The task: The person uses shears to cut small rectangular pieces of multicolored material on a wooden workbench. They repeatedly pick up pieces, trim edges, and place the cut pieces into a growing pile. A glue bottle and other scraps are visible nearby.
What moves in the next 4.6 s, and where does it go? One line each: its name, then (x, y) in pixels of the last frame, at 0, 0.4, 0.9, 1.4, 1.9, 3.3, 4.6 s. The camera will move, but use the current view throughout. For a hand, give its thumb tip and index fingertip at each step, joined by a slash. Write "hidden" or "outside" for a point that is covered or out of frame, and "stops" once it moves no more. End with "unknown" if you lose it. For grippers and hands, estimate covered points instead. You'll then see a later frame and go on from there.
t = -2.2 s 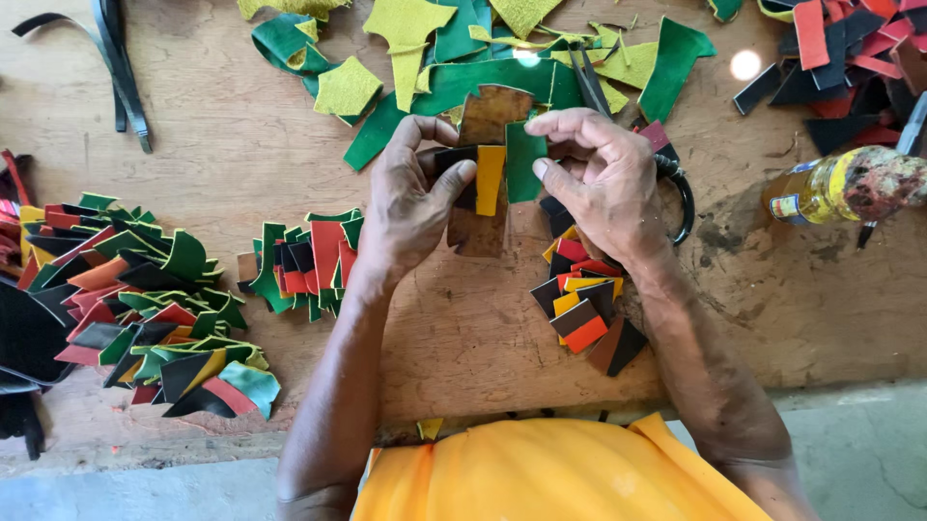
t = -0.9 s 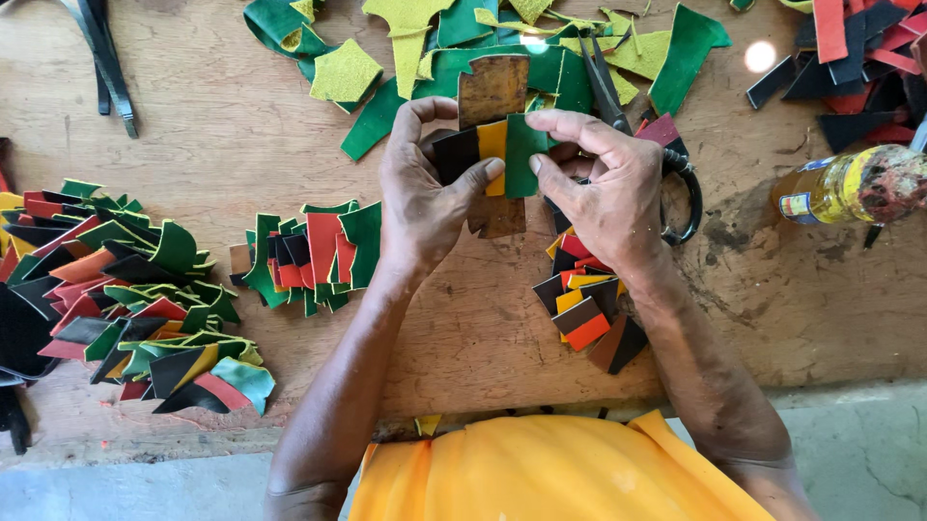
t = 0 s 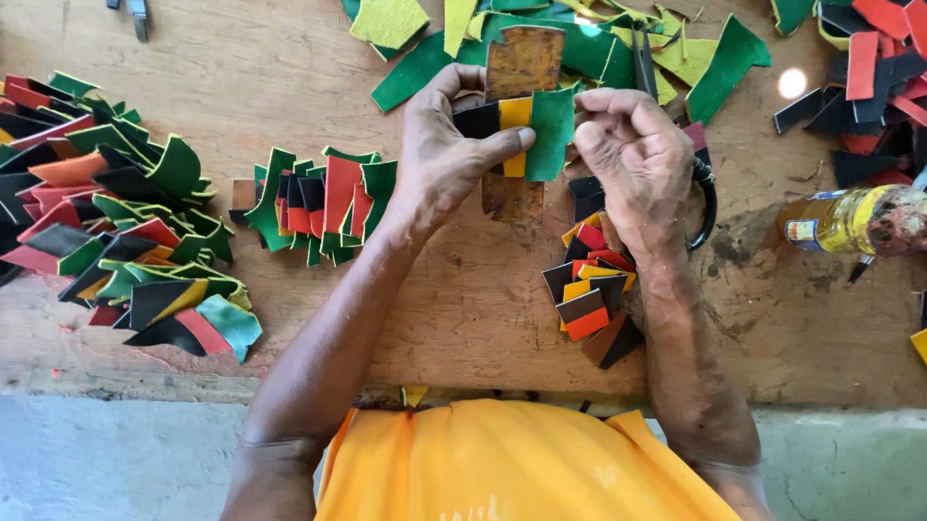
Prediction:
worn brown rectangular template: (519, 122) (530, 132) (527, 125) (551, 131) (550, 106) (517, 208) (550, 146)
black and yellow leather piece: (497, 130) (504, 138) (501, 130) (520, 142) (518, 148) hidden (374, 213)
rectangular green leather piece: (550, 135) (571, 139) (592, 135) (577, 140) (572, 147) hidden (405, 214)
black-handled shears: (655, 104) (655, 104) (655, 104) (655, 104) (655, 104) (655, 104) (724, 125)
left hand: (531, 134)/(502, 85) (542, 142)/(519, 108) (528, 130)/(512, 101) (535, 138)/(531, 90) (532, 140)/(510, 123) (448, 164)/(433, 120) (538, 149)/(530, 128)
right hand: (584, 129)/(584, 101) (571, 136)/(593, 109) (586, 125)/(608, 96) (570, 135)/(589, 117) (566, 135)/(589, 129) (505, 116)/(511, 108) (660, 175)/(643, 153)

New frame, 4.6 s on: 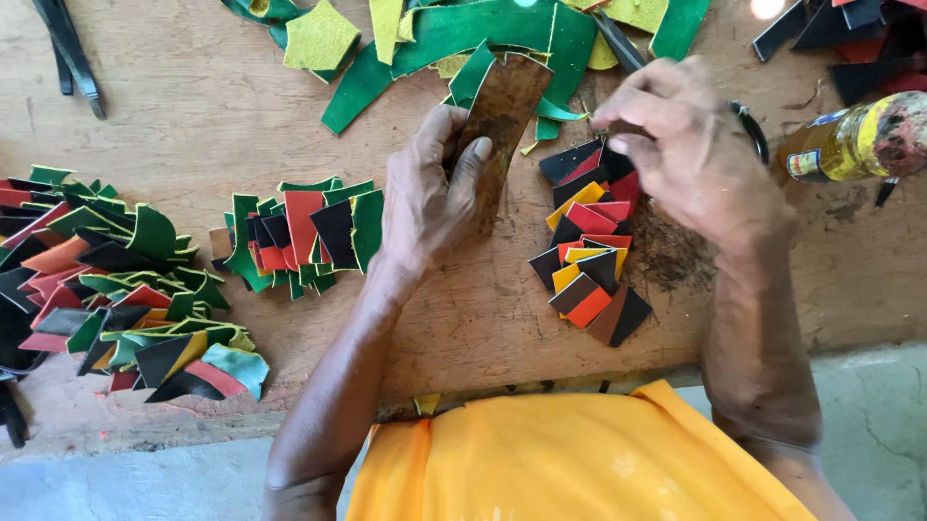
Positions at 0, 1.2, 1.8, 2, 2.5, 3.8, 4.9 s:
worn brown rectangular template: (497, 133) (477, 116) (491, 142) (488, 125) (502, 130) (515, 130) (448, 88)
red and black leather piece: (575, 168) (532, 112) (490, 141) (488, 144) (494, 150) (499, 134) (430, 114)
black-handled shears: (659, 84) (685, 110) stops
left hand: (485, 139)/(474, 119) (466, 125)/(467, 94) (451, 107)/(477, 121) (484, 142)/(465, 103) (471, 126)/(475, 116) (494, 150)/(484, 109) (426, 106)/(426, 90)
right hand: (625, 140)/(600, 121) (559, 114)/(555, 86) (516, 170)/(517, 116) (535, 132)/(522, 126) (528, 138)/(536, 136) (548, 114)/(547, 103) (653, 50)/(659, 29)

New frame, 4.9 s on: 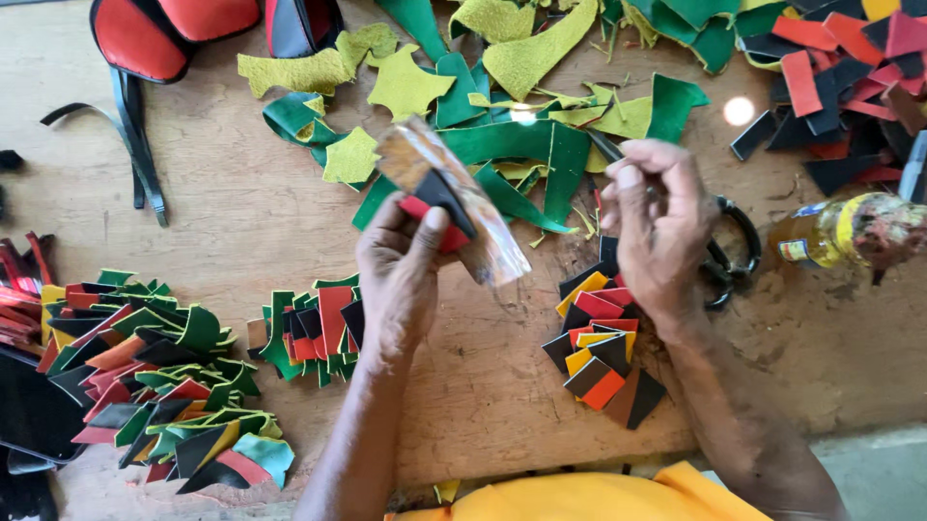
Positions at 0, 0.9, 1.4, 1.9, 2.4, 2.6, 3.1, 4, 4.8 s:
worn brown rectangular template: (453, 200) (434, 201) (483, 221) (500, 223) (498, 227) (494, 227) (403, 204) (445, 208) (481, 218)
red and black leather piece: (439, 211) (418, 215) (467, 230) (490, 238) (485, 240) (483, 237) (389, 216) (429, 218) (465, 231)
tapered green leather strip: (565, 171) (565, 171) (592, 170) (521, 240) (513, 242) (511, 247) (549, 187) (538, 188) (538, 188)
curved pointed green leather scrap: (507, 197) (507, 197) (507, 197) (507, 197) (507, 197) (507, 197) (507, 197) (543, 181) (494, 222)
left hand: (436, 215)/(436, 201) (419, 215)/(404, 193) (471, 232)/(459, 201) (495, 242)/(483, 206) (493, 242)/(479, 211) (489, 240)/(477, 211) (391, 212)/(368, 186) (434, 216)/(413, 188) (477, 230)/(464, 203)
right hand: (622, 166)/(625, 150) (560, 211)/(598, 130) (609, 169)/(639, 150) (539, 226)/(543, 187) (544, 225)/(537, 192) (545, 231)/(538, 197) (555, 195)/(559, 166) (563, 202)/(565, 191) (524, 245)/(529, 218)

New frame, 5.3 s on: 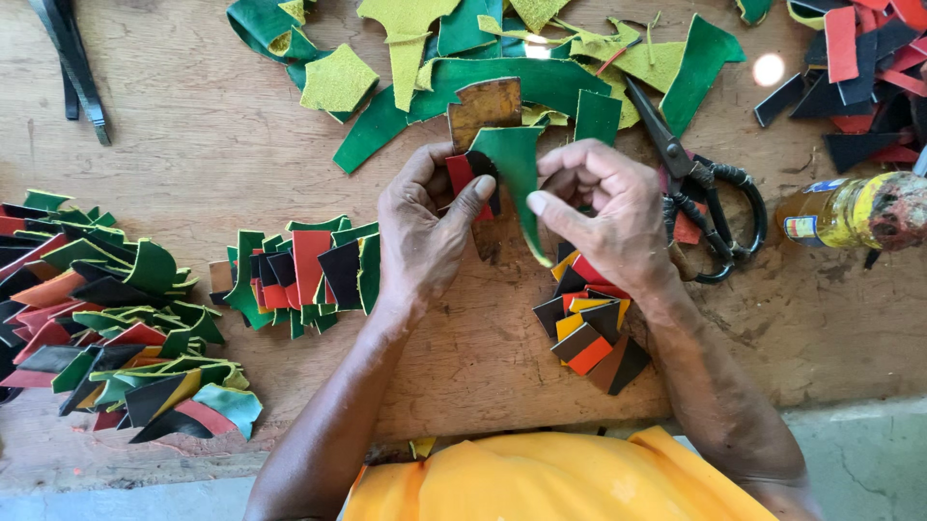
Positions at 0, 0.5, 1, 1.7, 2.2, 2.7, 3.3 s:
worn brown rectangular template: (490, 166) (495, 180) (505, 186) (487, 172) (486, 172) (492, 176) (492, 187)
curved pointed green leather scrap: (516, 171) (538, 209) (567, 239) (529, 142) (532, 153) (512, 176) (513, 187)
left hand: (489, 181)/(473, 152) (489, 183)/(478, 160) (495, 187)/(484, 161) (483, 178)/(472, 155) (478, 174)/(465, 152) (495, 191)/(477, 163) (499, 197)/(490, 172)
right hand: (538, 204)/(545, 174) (571, 218)/(556, 186) (603, 223)/(594, 186) (543, 197)/(558, 144) (570, 185)/(575, 165) (536, 201)/(544, 188) (537, 210)/(535, 182)

